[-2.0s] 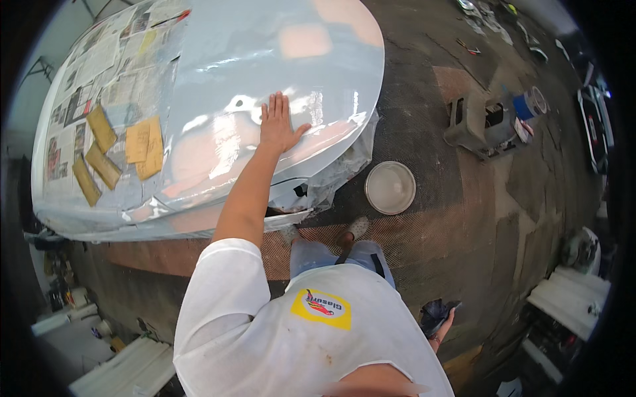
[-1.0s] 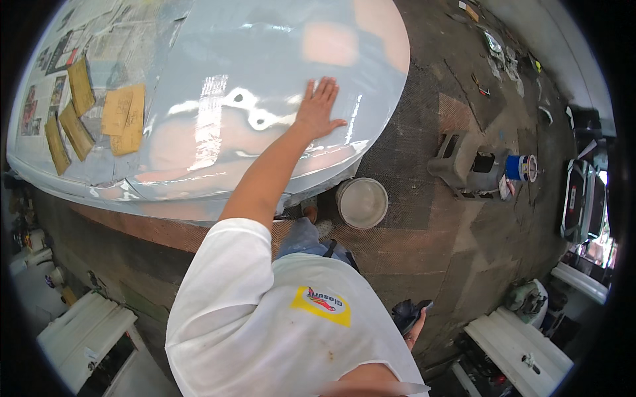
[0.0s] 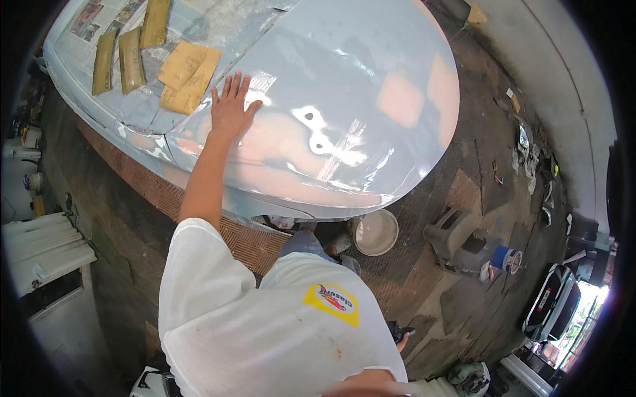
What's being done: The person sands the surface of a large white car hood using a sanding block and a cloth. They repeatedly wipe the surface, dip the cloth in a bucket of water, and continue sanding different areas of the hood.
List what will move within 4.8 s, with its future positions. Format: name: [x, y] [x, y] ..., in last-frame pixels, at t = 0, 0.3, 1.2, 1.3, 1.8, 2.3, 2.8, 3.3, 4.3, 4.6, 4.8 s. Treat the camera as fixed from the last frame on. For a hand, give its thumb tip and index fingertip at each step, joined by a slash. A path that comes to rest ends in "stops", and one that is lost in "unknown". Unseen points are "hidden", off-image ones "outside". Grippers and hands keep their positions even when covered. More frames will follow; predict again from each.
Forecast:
dark blue cloth: [395, 331] [409, 319] [444, 286] [448, 282] hidden hidden hidden [446, 181] [396, 97] stops
black sanding block with sandpaper: [406, 331] hidden hidden hidden hidden hidden hidden [465, 172] [290, 159] [205, 124] [211, 124]
right hand: [411, 331]/[396, 321] [415, 328]/[399, 320] [463, 279]/[448, 276] [465, 274]/[450, 272] [461, 272]/[446, 271] [457, 272]/[442, 271] [470, 274]/[458, 273] [469, 168]/[454, 165] [301, 170]/[284, 157] [216, 134]/[200, 122] [223, 134]/[206, 122]

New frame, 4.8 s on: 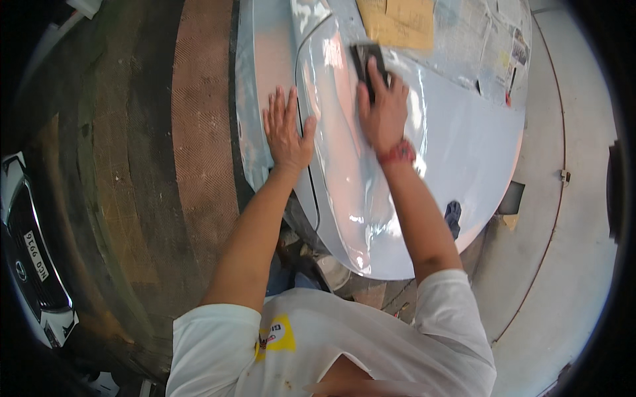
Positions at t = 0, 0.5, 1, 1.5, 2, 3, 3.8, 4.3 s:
dark blue cloth: [453, 217] [453, 217] [453, 217] [453, 217] [453, 217] [450, 220] [412, 154] [412, 159]
black sanding block with sandpaper: [370, 69] [414, 124] [385, 164] [368, 135] [344, 93] [324, 126] [321, 144] [308, 93]
left hand: [312, 120]/[292, 91] [312, 114]/[291, 85] [308, 111]/[288, 82] [302, 107]/[287, 80] [292, 110]/[283, 86] [350, 126]/[320, 96] [336, 142]/[333, 105] [331, 92]/[319, 59]
right hand: [363, 88]/[371, 63] [404, 138]/[418, 117] [379, 181]/[389, 159] [362, 154]/[371, 129] [341, 117]/[346, 87] [430, 192]/[455, 187] [415, 158]/[418, 150] [410, 163]/[418, 165]

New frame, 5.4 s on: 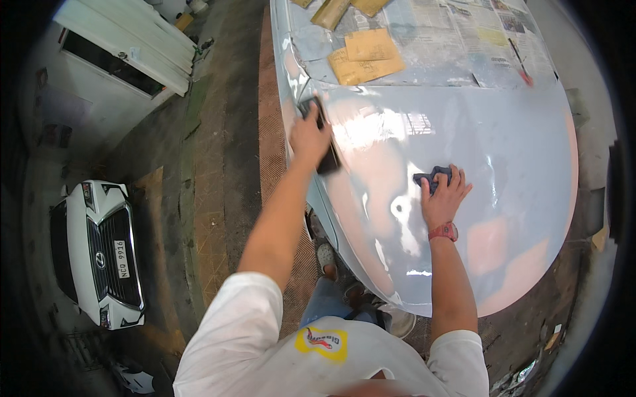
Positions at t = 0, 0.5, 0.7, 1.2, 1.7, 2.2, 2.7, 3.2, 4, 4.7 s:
dark blue cloth: [434, 178] [432, 177] [436, 178] [434, 177] [435, 178] [434, 175] [408, 265] [332, 384] [322, 396] [315, 390]
black sanding block with sandpaper: [320, 136] [320, 129] [340, 189] [337, 202] [342, 214] [347, 211] [264, 280] [240, 257] [270, 290] [355, 224]
left hand: [325, 129]/[311, 107] [332, 127]/[318, 104] [351, 183]/[344, 154] [346, 199]/[337, 169] [348, 210]/[341, 181] [353, 216]/[353, 189] [268, 280]/[271, 260] [244, 261]/[251, 242] [275, 291]/[290, 275] [368, 220]/[365, 181]
right hand: [424, 180]/[435, 181] [425, 179]/[436, 180] [428, 180]/[439, 182] [428, 180]/[439, 179] [430, 178]/[441, 177] [431, 177]/[437, 162] [402, 270]/[405, 253] [344, 384]/[342, 386] outside/[332, 393] [327, 392]/[323, 388]

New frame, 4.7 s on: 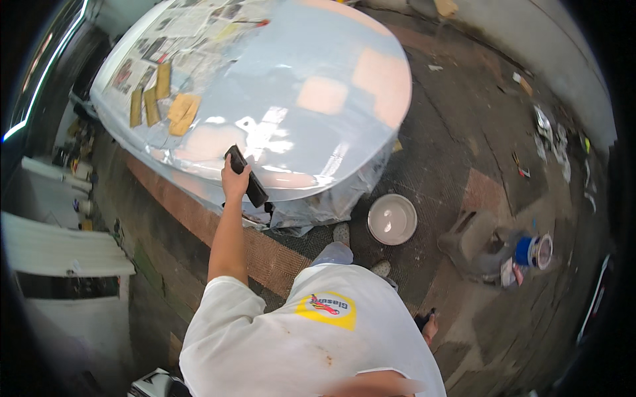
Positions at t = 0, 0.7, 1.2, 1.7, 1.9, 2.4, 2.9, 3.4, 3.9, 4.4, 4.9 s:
dark blue cloth: [422, 321] [423, 288] [414, 270] [423, 278] [427, 281] [450, 223] [413, 106] [275, 115] stops
black sanding block with sandpaper: [246, 177] [211, 170] [211, 168] [214, 167] [207, 172] [205, 166] [205, 166] [205, 166] [205, 166] [210, 163] [211, 165]
left hand: [248, 166]/[227, 155] [211, 158]/[190, 162] [212, 156]/[190, 159] [213, 156]/[190, 160] [212, 157]/[188, 163] [272, 213]/[251, 214] [324, 284]/[313, 291] [266, 248]/[258, 249] [182, 136]/[179, 139] [221, 167]/[207, 151] [224, 167]/[206, 149]
right hand: [433, 311]/[429, 313] [435, 279]/[438, 284] [420, 267]/[425, 271] [419, 298]/[422, 301] [432, 284]/[438, 287] [454, 211]/[458, 219] [419, 96]/[415, 100] [327, 129]/[331, 124] [413, 215]/[422, 211] [414, 241]/[422, 242] [376, 167]/[386, 157]

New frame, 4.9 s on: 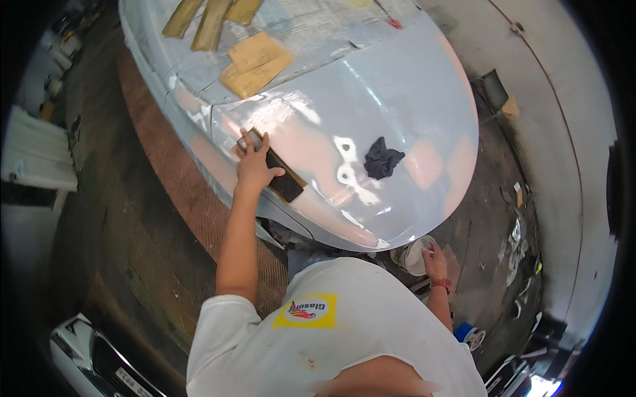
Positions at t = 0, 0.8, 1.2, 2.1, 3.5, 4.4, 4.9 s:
left hand: [284, 175]/[268, 133] [263, 229]/[236, 212] [208, 298]/[189, 286] [189, 71]/[179, 56] [193, 37]/[193, 28] [212, 32]/[215, 24] [190, 34]/[191, 22]
right hand: [424, 252]/[431, 244] [383, 327]/[388, 327] [346, 342]/[351, 341] [310, 318]/[319, 318] [290, 327]/[297, 330] [281, 335]/[286, 337] [345, 368]/[341, 352]

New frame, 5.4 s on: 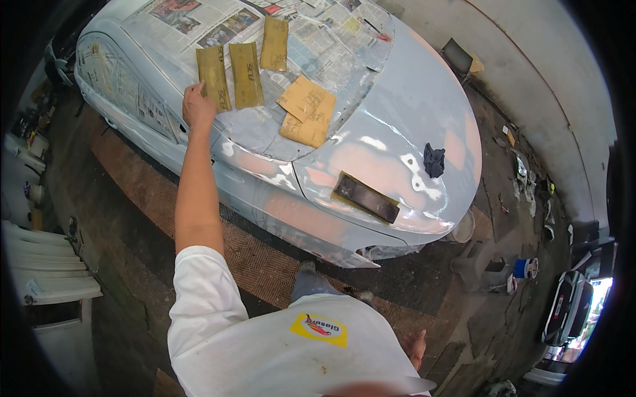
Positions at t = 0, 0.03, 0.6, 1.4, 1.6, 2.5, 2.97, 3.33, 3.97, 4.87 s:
black sanding block with sandpaper: [367, 198] [367, 198] [367, 198] [367, 198] [367, 198] [367, 198] [367, 198] [367, 198] [360, 192] [313, 107]
olive-yellow sandpaper sheet: [274, 44] [274, 44] [274, 44] [274, 44] [274, 44] [274, 44] [271, 42] [302, 112] [244, 227] [213, 249]
left hand: [204, 97]/[202, 82] [204, 97]/[202, 82] [232, 89]/[225, 78] [231, 84]/[225, 81] [228, 82]/[222, 81] [258, 69]/[250, 55] [260, 51]/[255, 45] [278, 143]/[269, 125] [261, 259]/[249, 237] [237, 269]/[224, 253]
right hand: [425, 329]/[414, 330] [424, 331]/[413, 331] [408, 339]/[399, 345] [401, 343]/[396, 348] [398, 341]/[394, 346] [394, 344]/[392, 349] [377, 357]/[375, 362] [389, 260]/[398, 248] [361, 210]/[367, 186] [295, 97]/[305, 101]

